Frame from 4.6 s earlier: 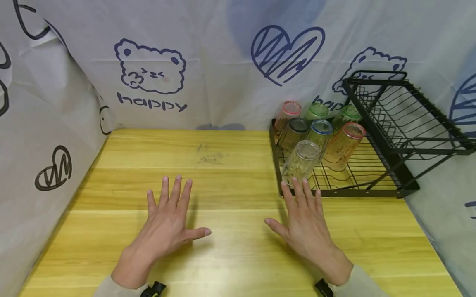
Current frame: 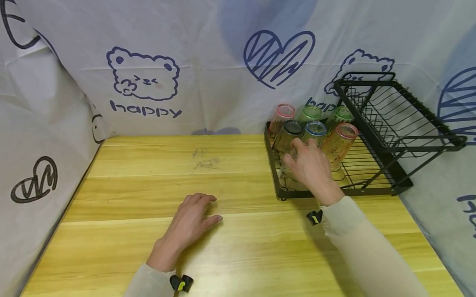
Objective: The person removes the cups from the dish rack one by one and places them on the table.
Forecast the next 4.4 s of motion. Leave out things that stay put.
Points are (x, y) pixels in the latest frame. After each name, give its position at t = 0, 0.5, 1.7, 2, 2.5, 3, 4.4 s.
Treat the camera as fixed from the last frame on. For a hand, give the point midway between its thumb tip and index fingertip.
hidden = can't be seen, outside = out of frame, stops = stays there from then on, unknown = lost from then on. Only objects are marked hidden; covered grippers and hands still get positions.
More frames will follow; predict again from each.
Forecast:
clear plastic cup: (292, 165) (292, 165) (294, 156) (285, 155) (259, 163) (236, 173) (228, 186)
left hand: (218, 205) (218, 206) (215, 196) (213, 190) (211, 180) (208, 175) (215, 178)
right hand: (285, 151) (286, 151) (298, 137) (292, 138) (269, 145) (254, 154) (246, 168)

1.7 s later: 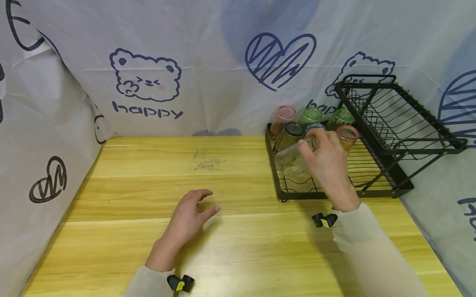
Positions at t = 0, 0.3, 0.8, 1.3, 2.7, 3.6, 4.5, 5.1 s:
clear plastic cup: (295, 158) (286, 157) (260, 164) (237, 174) (229, 187) (228, 188) (225, 187) (222, 185)
left hand: (216, 197) (214, 191) (212, 181) (209, 176) (215, 179) (221, 179) (219, 178) (216, 177)
right hand: (298, 139) (292, 139) (270, 146) (255, 155) (247, 169) (244, 171) (241, 171) (239, 171)

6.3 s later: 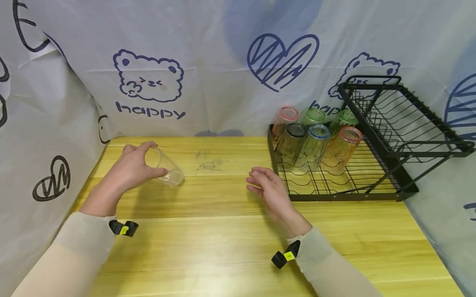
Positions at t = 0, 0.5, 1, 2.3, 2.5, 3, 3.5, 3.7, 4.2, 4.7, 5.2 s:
clear plastic cup: (164, 167) (144, 165) (140, 163) stops
left hand: (165, 157) (147, 150) (144, 147) (146, 147) (146, 147) (146, 146) (148, 147) (148, 147) (148, 147) (150, 144) (146, 140)
right hand: (250, 170) (252, 173) (252, 175) (255, 174) (255, 174) (265, 179) (275, 183) (275, 184) (275, 184) (276, 182) (286, 162)

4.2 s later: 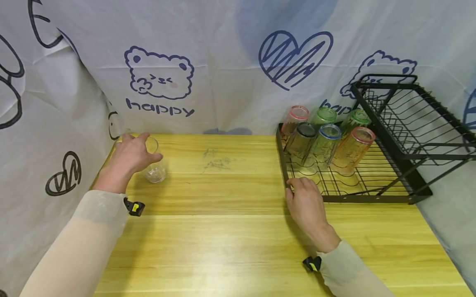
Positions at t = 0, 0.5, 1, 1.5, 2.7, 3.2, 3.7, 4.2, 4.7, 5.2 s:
smoky gray plastic cup: (300, 142) (300, 142) (300, 142) (300, 142) (298, 143) (298, 143) (297, 140) (291, 143) (277, 145) (254, 158)
left hand: (157, 145) (159, 141) (156, 138) (205, 168) (248, 192) (245, 189) (244, 188) (241, 185) (227, 178) (218, 168)
right hand: (284, 184) (284, 182) (296, 162) (304, 125) (293, 130) (291, 131) (292, 127) (289, 125) (280, 132) (263, 145)

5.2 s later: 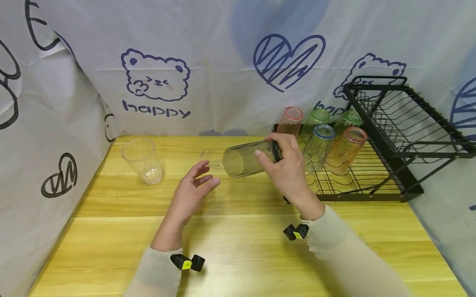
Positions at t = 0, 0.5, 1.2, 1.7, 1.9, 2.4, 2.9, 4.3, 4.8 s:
smoky gray plastic cup: (250, 158) (242, 172) (237, 183) (233, 184) (233, 185) (233, 184) (233, 181) (180, 160) (181, 161)
left hand: (214, 169) (215, 169) (220, 173) (227, 178) (228, 179) (229, 177) (229, 174) (187, 147) (188, 148)
right hand: (259, 145) (254, 159) (253, 168) (251, 171) (251, 173) (247, 175) (246, 174) (241, 190) (242, 192)

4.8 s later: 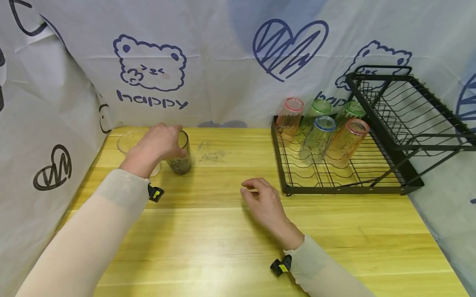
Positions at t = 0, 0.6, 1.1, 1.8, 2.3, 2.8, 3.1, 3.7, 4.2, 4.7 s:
left hand: (185, 141) (186, 141) (186, 141) (197, 139) (215, 160) (234, 180) (239, 185) (247, 189) stops
right hand: (240, 185) (240, 185) (242, 184) (263, 160) (302, 130) (315, 118) (313, 120) stops

